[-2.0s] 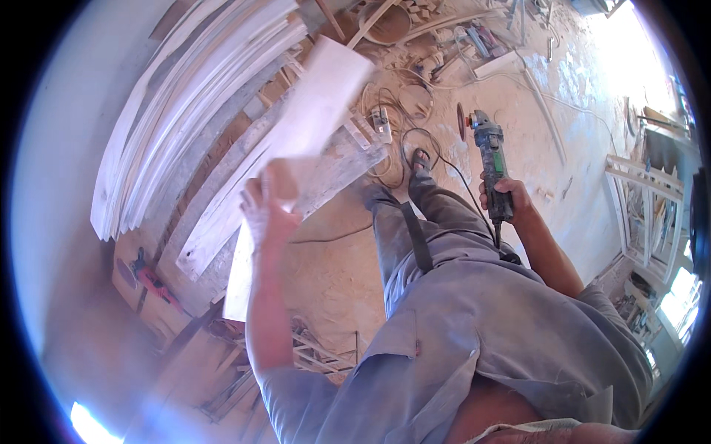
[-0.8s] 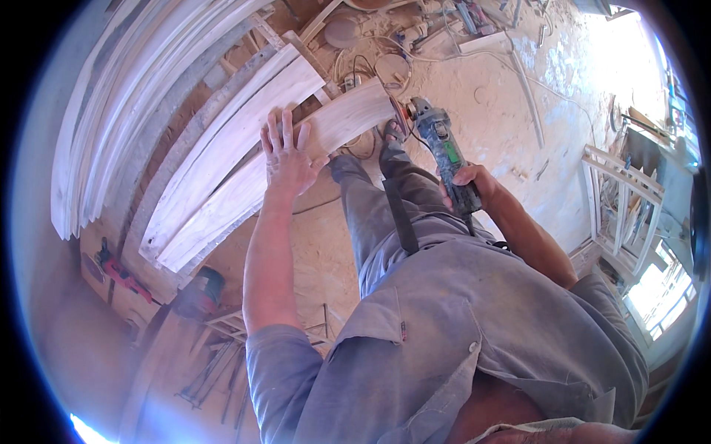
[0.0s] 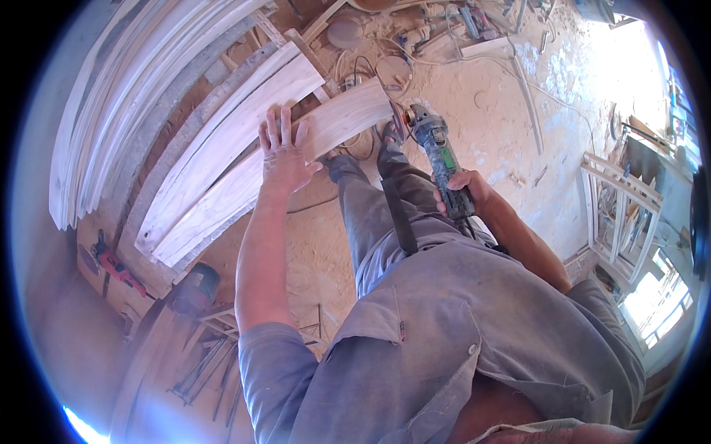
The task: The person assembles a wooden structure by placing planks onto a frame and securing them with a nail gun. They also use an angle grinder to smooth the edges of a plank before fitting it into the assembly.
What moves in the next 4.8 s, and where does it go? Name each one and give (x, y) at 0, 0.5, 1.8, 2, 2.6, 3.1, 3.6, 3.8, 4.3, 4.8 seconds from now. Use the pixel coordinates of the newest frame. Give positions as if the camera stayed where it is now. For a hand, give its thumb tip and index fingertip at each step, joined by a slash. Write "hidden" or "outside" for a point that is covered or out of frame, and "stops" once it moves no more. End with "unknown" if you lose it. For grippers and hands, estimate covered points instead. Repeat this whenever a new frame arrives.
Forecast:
wide pale wooden plank: (270, 165) hidden hidden (272, 162) (269, 158) (269, 158) (269, 158) (269, 158) (277, 160) (291, 172)
grey-green angle grinder: (440, 157) (441, 154) (442, 151) (443, 140) (455, 155) (430, 141) (342, 147) (267, 143) (196, 125) (190, 120)
right hand: (455, 185)/(439, 185) (459, 181)/(441, 180) (460, 177)/(440, 175) (461, 166)/(441, 165) (465, 182)/(449, 179) (441, 183)/(424, 171) (377, 169)/(359, 166) (308, 142)/(294, 150) (214, 104)/(216, 124) (205, 89)/(212, 113)

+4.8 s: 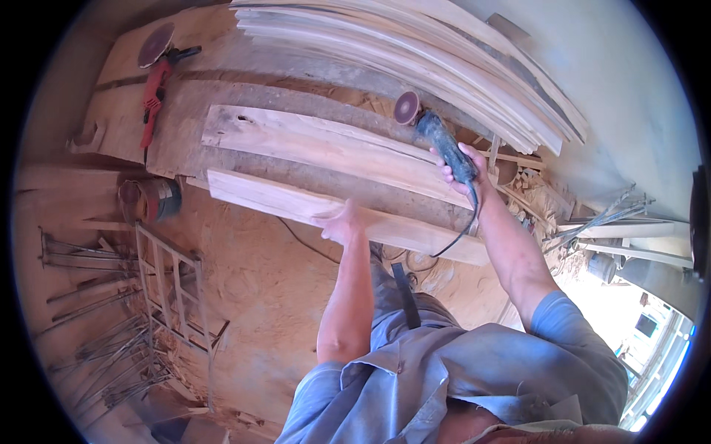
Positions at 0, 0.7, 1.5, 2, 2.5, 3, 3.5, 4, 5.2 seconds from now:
wide pale wooden plank: (344, 218) (272, 338) (342, 354) (318, 375) (310, 403) (282, 405) (292, 423) outside (239, 443)
left hand: (352, 203)/(310, 222) (267, 390)/(260, 395) (323, 420)/(329, 416) (309, 442)/(313, 434) outside outside outside outside outside
right hand: (464, 143)/(436, 151) (477, 214)/(475, 212) (419, 296)/(415, 291) (234, 390)/(236, 387) outside/(215, 439) outside (206, 433)/(207, 430) outside outside

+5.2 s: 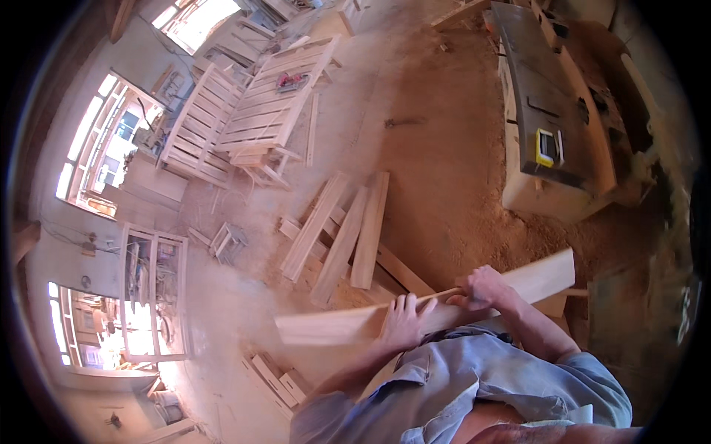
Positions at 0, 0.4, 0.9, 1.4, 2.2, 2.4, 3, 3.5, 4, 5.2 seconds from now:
wide pale wooden plank: (433, 311) (393, 190) (339, 111) (326, 73) (303, 55) (304, 48) (304, 39) (295, 46) stops
left hand: (426, 327)/(430, 298) (409, 227)/(379, 214) (356, 121)/(335, 128) (336, 84)/(322, 98) (310, 56)/(299, 66) (311, 49)/(300, 59) (309, 39)/(301, 50) (302, 47)/(293, 54) (311, 49)/(301, 54) (293, 66)/(286, 68)
right hand: (455, 299)/(466, 292) (463, 159)/(464, 157) (500, 171)/(502, 173) (441, 66)/(442, 67) (406, 34)/(406, 35) (402, 29)/(402, 30) (376, 8)/(375, 9) (379, 10)/(380, 10) (357, 15)/(358, 17) (350, 20)/(351, 22)

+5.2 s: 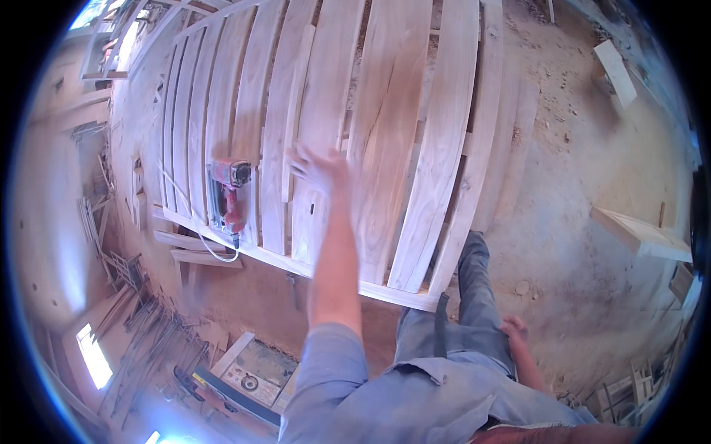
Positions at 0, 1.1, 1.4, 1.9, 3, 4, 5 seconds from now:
wide pale wooden plank: (442, 139) (442, 139) (442, 139) (437, 156) (441, 144) stops
narrow wooden spacer strip: (295, 109) (451, 207) (477, 150) (462, 156) (471, 159) (465, 157) (464, 150)
left hand: (329, 150)/(297, 142) (442, 245)/(434, 228) (442, 231)/(429, 219) (429, 237)/(409, 214) (417, 238)/(397, 231) (398, 242)/(395, 238) (431, 206)/(407, 186)
right hand: (503, 327)/(503, 321) (446, 232)/(463, 200) (468, 197)/(482, 179) (456, 191)/(480, 163) (466, 197)/(487, 162) (454, 181)/(472, 151) (432, 154)/(423, 131)

